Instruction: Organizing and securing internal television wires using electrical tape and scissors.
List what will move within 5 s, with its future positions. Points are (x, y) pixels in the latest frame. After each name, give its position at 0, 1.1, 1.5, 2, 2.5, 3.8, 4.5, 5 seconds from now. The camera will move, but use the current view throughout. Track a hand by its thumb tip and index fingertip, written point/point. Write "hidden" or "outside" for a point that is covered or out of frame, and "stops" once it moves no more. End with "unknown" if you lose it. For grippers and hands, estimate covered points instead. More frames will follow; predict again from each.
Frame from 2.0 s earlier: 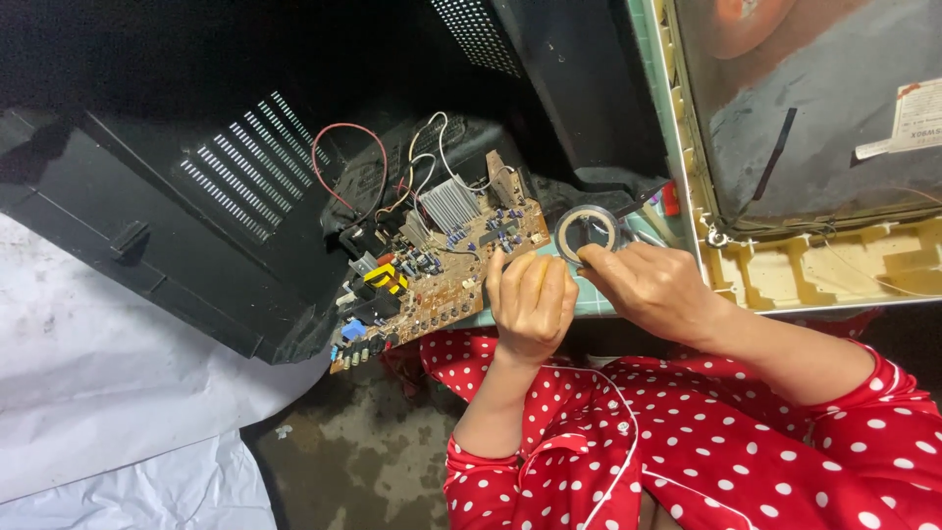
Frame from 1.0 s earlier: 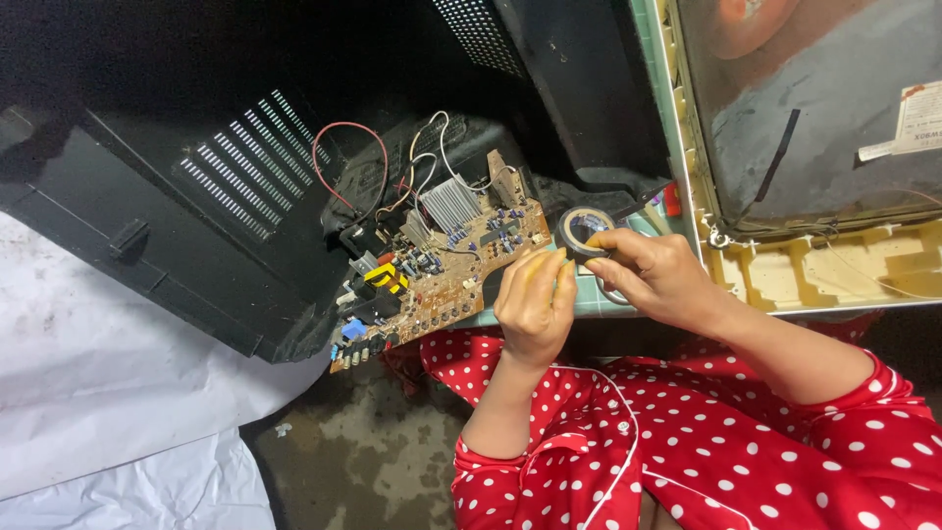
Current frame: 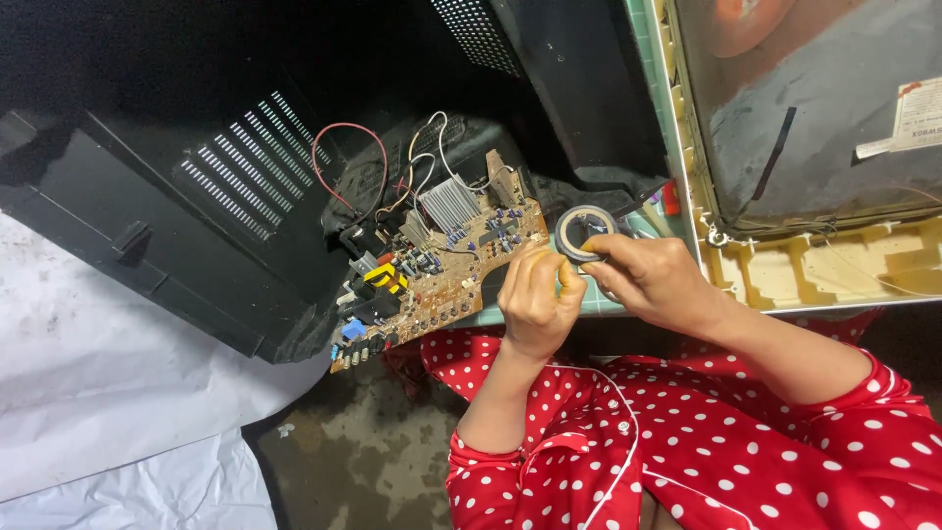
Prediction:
black electrical tape roll: (584, 234) (585, 229) (582, 230) (591, 207) (568, 241) (565, 266) (554, 270) (562, 267)
left hand: (562, 257)/(564, 256) (573, 250)/(565, 247) (569, 251)/(565, 258) (619, 278)/(615, 288) (593, 267)/(570, 262) (583, 275)/(568, 266) stops
right hand: (591, 263)/(587, 248) (593, 259)/(587, 241) (592, 260)/(585, 244) (597, 238)/(591, 224) (601, 253)/(579, 250) (593, 262)/(594, 260) (584, 256)/(595, 255) (588, 250)/(597, 249)

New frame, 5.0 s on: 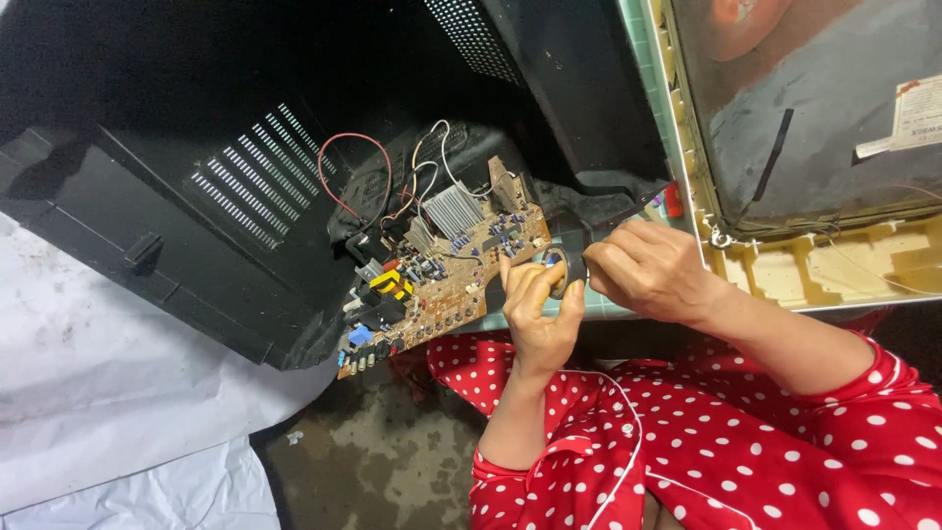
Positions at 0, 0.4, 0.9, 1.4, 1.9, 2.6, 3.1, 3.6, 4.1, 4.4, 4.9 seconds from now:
right hand: (587, 254)/(596, 253) (608, 219)/(608, 223) (592, 271)/(590, 267) (585, 265)/(584, 263) (593, 256)/(590, 260) (591, 269)/(584, 265) stops

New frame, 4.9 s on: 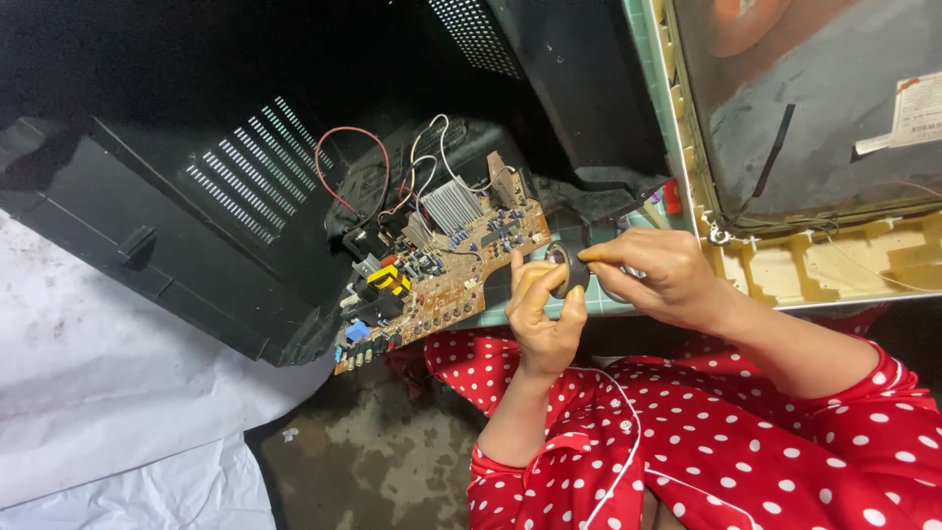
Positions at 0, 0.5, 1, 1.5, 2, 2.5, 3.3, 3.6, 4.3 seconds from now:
black electrical tape roll: (567, 269) (555, 270) (562, 271) (568, 265) (582, 273) (581, 277) (589, 290) stops
left hand: (582, 287)/(572, 269) (581, 276)/(571, 262) (588, 283)/(580, 267) (577, 286)/(568, 266) (575, 293)/(583, 274) (572, 289)/(580, 273) (554, 286)/(576, 278) (552, 286)/(577, 277) (587, 319)/(580, 299)
right hand: (597, 260)/(592, 260) (592, 266)/(598, 267) (597, 253)/(603, 254) (600, 265)/(595, 260) (608, 269)/(602, 266) (600, 278)/(596, 275) (632, 279)/(611, 254) (632, 294)/(619, 258) (608, 301)/(606, 284)

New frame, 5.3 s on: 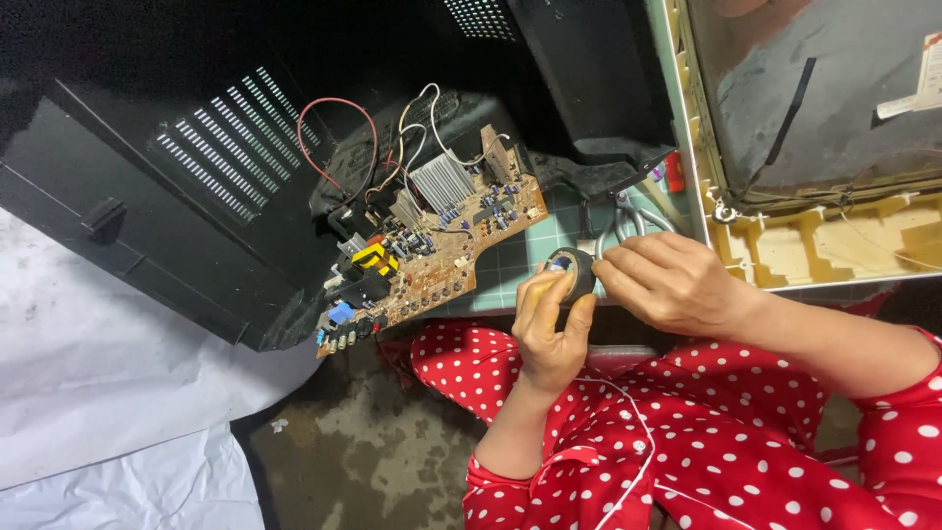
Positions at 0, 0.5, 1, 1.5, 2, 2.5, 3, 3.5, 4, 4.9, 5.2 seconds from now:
black electrical tape roll: (570, 275) (570, 272) (565, 271) (566, 274) (566, 276) (559, 277) (557, 279) (573, 280) (582, 278) (582, 279) (581, 291)
left hand: (596, 292)/(577, 272) (588, 292)/(574, 270) (585, 288)/(570, 270) (585, 290)/(573, 275) (580, 292)/(569, 277) (570, 293)/(562, 278) (578, 291)/(563, 277) (585, 295)/(573, 282) (590, 296)/(582, 282) (596, 287)/(584, 269) (601, 294)/(589, 281)
right hand: (601, 276)/(599, 265) (609, 275)/(603, 268) (593, 271)/(600, 264) (597, 265)/(600, 261) (593, 263)/(590, 262) (598, 264)/(591, 264) (589, 279)/(588, 268) (591, 272)/(597, 267) (600, 269)/(606, 271) (605, 267)/(609, 275) (605, 272)/(612, 280)

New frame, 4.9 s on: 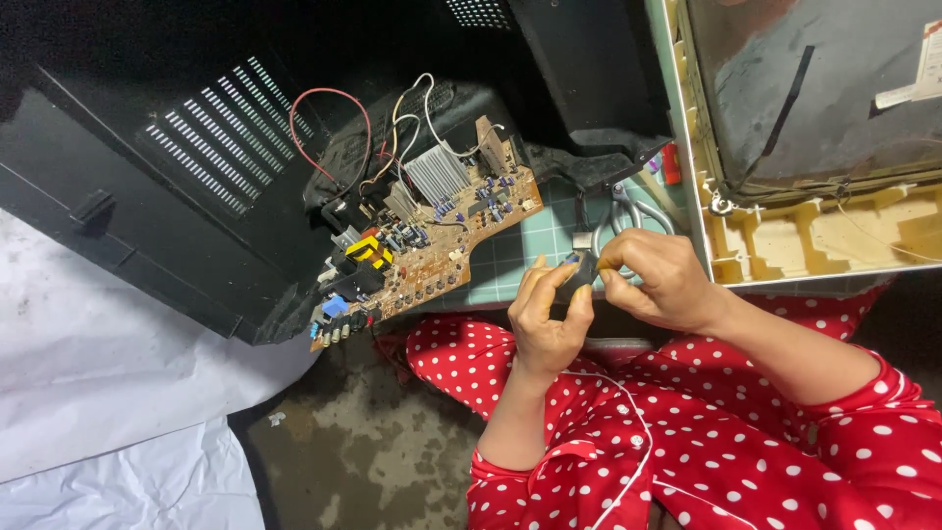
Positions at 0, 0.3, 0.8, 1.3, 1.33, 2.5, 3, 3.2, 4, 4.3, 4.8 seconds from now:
black electrical tape roll: (577, 275) (576, 287) (571, 294) (572, 269) (572, 269) (560, 302) (575, 311) (575, 311) (586, 289) (586, 284) (581, 282)
left hand: (591, 283)/(579, 266) (596, 290)/(584, 277) (579, 294)/(582, 288) (587, 278)/(548, 262) (596, 279)/(554, 263) (529, 303)/(551, 305) (550, 286)/(561, 309) (551, 275)/(560, 303) (595, 278)/(582, 265) (584, 274)/(577, 268) (565, 260)/(553, 265)
right hand: (600, 263)/(604, 271) (599, 268)/(606, 277) (597, 276)/(583, 268) (598, 251)/(599, 251) (598, 251)/(598, 252) (612, 273)/(601, 269) (585, 302)/(572, 293) (584, 294)/(578, 294) (596, 268)/(592, 270) (589, 265)/(586, 267) (578, 257)/(570, 256)

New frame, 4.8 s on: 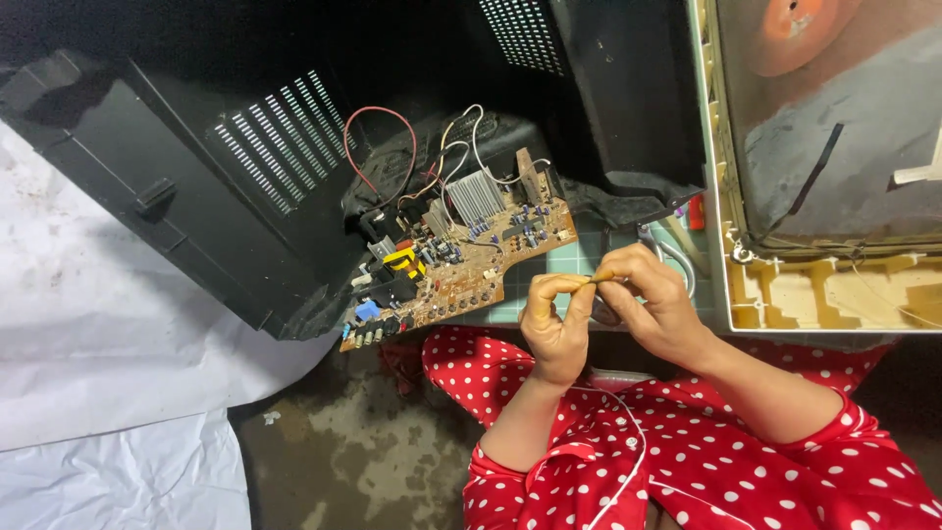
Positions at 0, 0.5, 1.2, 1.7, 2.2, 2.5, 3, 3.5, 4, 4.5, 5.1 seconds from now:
black electrical tape roll: (606, 306) (604, 297) (606, 293) (597, 272) (618, 184) (604, 153) (575, 141) (551, 150) (536, 166) (529, 177) (532, 188)
left hand: (593, 284)/(581, 287) (581, 284)/(571, 300) (603, 295)/(594, 322) (601, 298)/(590, 289) (478, 238)/(487, 225) (487, 237)/(490, 229) (494, 181)/(498, 177) (524, 168)/(527, 157) (539, 173)/(525, 166) (478, 187)/(483, 196) (483, 233)/(495, 256)
right hand: (605, 282)/(598, 280) (591, 293)/(597, 230) (601, 317)/(601, 253) (608, 291)/(601, 283) (624, 176)/(614, 175) (598, 159)/(594, 143) (563, 152)/(565, 120) (544, 162)/(540, 139) (532, 176)/(524, 153) (521, 197)/(521, 152) (512, 216)/(504, 188)

